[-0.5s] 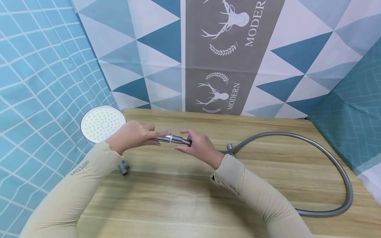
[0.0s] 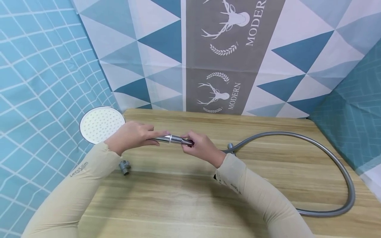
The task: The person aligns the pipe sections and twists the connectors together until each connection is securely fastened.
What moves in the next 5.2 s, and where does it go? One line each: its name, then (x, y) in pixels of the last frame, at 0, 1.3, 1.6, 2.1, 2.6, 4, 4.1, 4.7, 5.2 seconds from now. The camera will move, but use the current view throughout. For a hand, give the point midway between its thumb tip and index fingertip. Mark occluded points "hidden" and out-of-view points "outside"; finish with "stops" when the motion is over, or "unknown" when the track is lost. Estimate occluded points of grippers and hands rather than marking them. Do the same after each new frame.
right hand: (179, 143) (173, 144) stops

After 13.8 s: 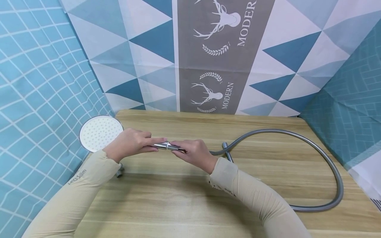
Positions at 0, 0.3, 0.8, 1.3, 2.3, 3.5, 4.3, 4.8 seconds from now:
chrome shower head with round white face: (107, 136) (107, 135) (106, 135) (107, 135) (105, 135) (106, 136) (111, 126) (109, 127)
left hand: (157, 146) (157, 146) (157, 146) (158, 144) (156, 145) (156, 146) (160, 137) (160, 139)

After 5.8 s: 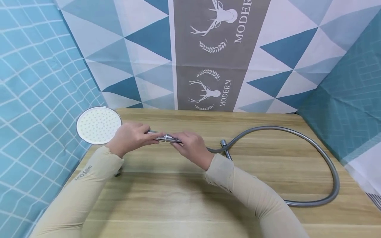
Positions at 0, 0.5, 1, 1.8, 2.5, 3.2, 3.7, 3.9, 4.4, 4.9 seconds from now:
right hand: (166, 140) (167, 141) (166, 142) (170, 146) (167, 146) (167, 144) (167, 146) (166, 144) (166, 144) (167, 147)

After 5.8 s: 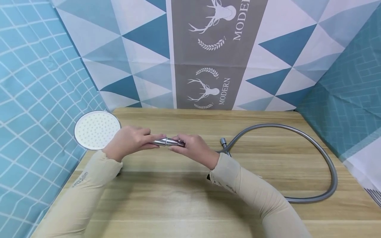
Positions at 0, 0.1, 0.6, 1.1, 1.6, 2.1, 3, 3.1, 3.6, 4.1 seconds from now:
chrome shower head with round white face: (102, 132) (102, 131) (104, 133) (106, 133) (108, 134) stops
left hand: (158, 143) (157, 143) (161, 142) (162, 140) stops
right hand: (167, 147) (167, 148) (170, 146) (172, 142) (172, 142) (172, 143) (173, 136) (173, 137) (172, 138) (171, 140)

